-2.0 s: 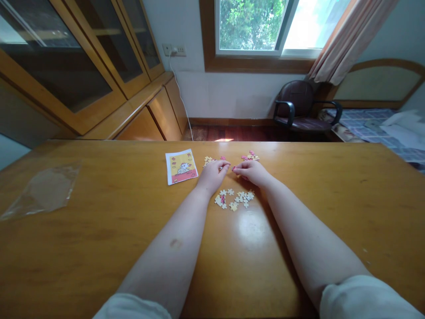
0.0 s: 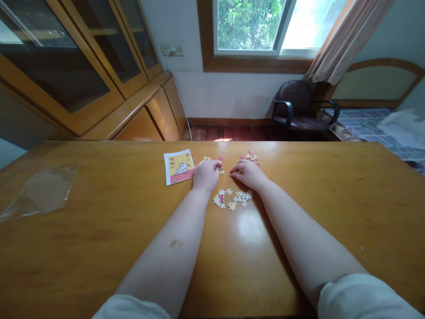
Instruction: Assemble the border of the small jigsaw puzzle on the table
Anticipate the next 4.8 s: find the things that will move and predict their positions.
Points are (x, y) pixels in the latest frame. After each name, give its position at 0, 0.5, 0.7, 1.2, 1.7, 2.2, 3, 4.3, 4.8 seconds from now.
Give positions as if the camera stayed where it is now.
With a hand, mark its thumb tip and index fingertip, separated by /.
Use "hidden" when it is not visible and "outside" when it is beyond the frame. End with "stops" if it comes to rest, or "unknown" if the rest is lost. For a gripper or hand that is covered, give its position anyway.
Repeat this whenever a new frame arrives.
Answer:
yellow puzzle piece: (229, 191) (229, 191) (229, 191) (229, 191) (230, 184) (228, 182) (230, 175) hidden hidden
left hand: (216, 168)/(222, 168) (222, 170)/(225, 170) (220, 171)/(225, 172) (219, 168)/(222, 167) (219, 167)/(222, 167) (219, 167)/(223, 167) (227, 173)/(229, 173) (224, 173)/(227, 173) (221, 169)/(224, 168)
right hand: (231, 174)/(230, 174) (236, 169)/(235, 169) (236, 169)/(234, 169) (229, 193)/(229, 192) (231, 189)/(231, 185) (227, 182)/(227, 178) (233, 172)/(232, 174) (225, 189)/(229, 187) (225, 198)/(224, 197)

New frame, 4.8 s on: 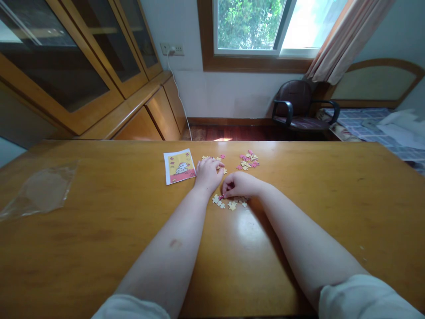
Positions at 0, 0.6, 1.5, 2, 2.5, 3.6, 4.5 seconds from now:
pink puzzle piece: (222, 197) (229, 175) stops
pale yellow puzzle piece: (215, 199) (215, 199) (215, 199) (219, 195) (222, 185) hidden hidden
left hand: (221, 169)/(224, 168) (226, 174)/(229, 174) (218, 165)/(222, 164) (217, 164)/(221, 163) (213, 160)/(218, 160) (213, 161)/(217, 160) (216, 164)/(221, 162)
right hand: (225, 198)/(224, 196) (230, 174)/(234, 178) (218, 201)/(214, 198) (220, 196)/(220, 194) (222, 186)/(220, 186) (232, 189)/(229, 185) (233, 210)/(227, 202)

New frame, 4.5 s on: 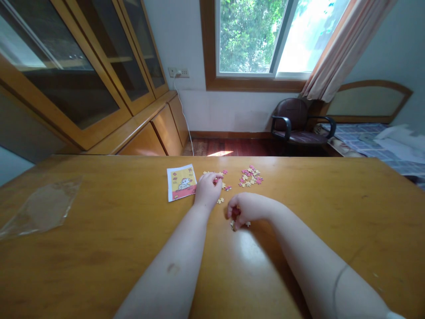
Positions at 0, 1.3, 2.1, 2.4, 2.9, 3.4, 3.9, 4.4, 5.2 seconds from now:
yellow puzzle piece: (233, 223) (230, 214) (239, 191) hidden hidden hidden hidden hidden hidden
left hand: (219, 180)/(223, 179) (218, 178)/(222, 178) (223, 187)/(226, 187) (220, 186)/(224, 186) (236, 190)/(239, 189) (243, 223)/(243, 216) (242, 218)/(241, 214) (233, 204)/(236, 202) (232, 210)/(240, 211)
right hand: (236, 230)/(229, 221) (235, 215)/(230, 213) (242, 192)/(239, 192) (243, 188)/(242, 188) (251, 191)/(252, 196) (251, 198)/(247, 198) (249, 194)/(246, 195) (247, 197)/(245, 198) (251, 204)/(241, 207)

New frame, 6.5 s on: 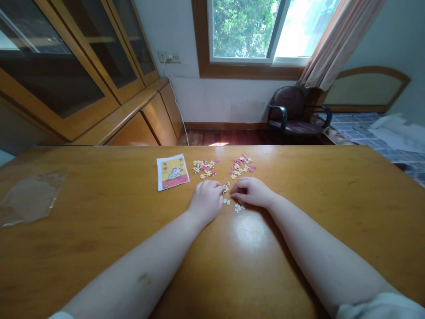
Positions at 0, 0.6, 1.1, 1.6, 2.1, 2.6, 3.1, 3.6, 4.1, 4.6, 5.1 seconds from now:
white puzzle piece: (226, 201) (226, 201) (226, 201) (229, 201) (214, 182) stops
left hand: (218, 194)/(226, 192) (218, 193)/(221, 193) (215, 192)/(217, 191) (227, 201)/(232, 199) (225, 198)/(227, 198) (232, 201)/(234, 202) (235, 209)/(236, 206) (233, 204)/(237, 200) (226, 200)/(232, 199) (229, 200)/(234, 201) (234, 206)/(235, 203)
right hand: (234, 195)/(231, 195) (232, 194)/(227, 190) (233, 194)/(227, 187) (232, 190)/(228, 184) (235, 181)/(234, 181) (232, 193)/(226, 192) (237, 180)/(235, 182) stops

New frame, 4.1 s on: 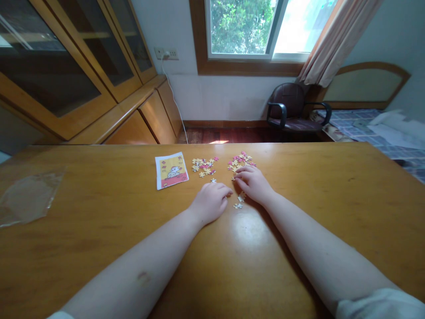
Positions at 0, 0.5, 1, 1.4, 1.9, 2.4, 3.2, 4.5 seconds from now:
bunch of yellow and pink puzzle pieces: (241, 161) (241, 161) (241, 161) (241, 161) (241, 161) (239, 163) (239, 166) (236, 185)
bunch of yellow, white and pink puzzle pieces: (204, 166) (204, 166) (204, 166) (204, 166) (204, 166) (204, 166) (204, 170) (216, 160)
left hand: (225, 198)/(231, 197) (228, 198)/(234, 199) (234, 203)/(235, 201) (236, 214)/(244, 204) (237, 213)/(243, 197) (225, 196)/(227, 184) (219, 180)/(206, 165) (227, 159)/(226, 152)
right hand: (236, 178)/(234, 180) (236, 179)/(234, 180) (237, 177)/(234, 179) (237, 177)/(235, 179) (239, 173)/(237, 176) (235, 180)/(234, 173) (233, 163)/(241, 149) (227, 187)/(229, 169)

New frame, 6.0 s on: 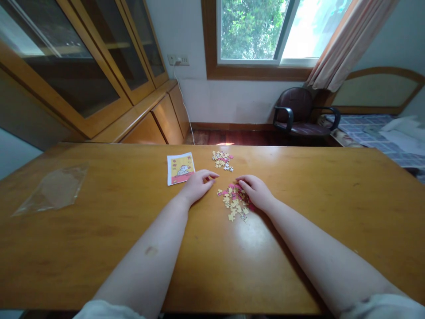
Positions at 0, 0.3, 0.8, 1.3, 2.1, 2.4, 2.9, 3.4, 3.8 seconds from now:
left hand: (214, 179)/(218, 177) (220, 188)/(225, 188) (215, 184)/(222, 187) (216, 186)/(224, 185) (234, 197)/(237, 196) (233, 197)/(234, 196) (221, 189)/(227, 191) (227, 195)/(234, 192) (222, 188)/(227, 189)
right hand: (239, 181)/(235, 182) (244, 176)/(239, 181) (241, 178)/(238, 187) (235, 185)/(231, 187) (245, 174)/(243, 184) (245, 174)/(245, 185) (242, 179)/(239, 192) (246, 174)/(245, 190) (244, 177)/(245, 193)

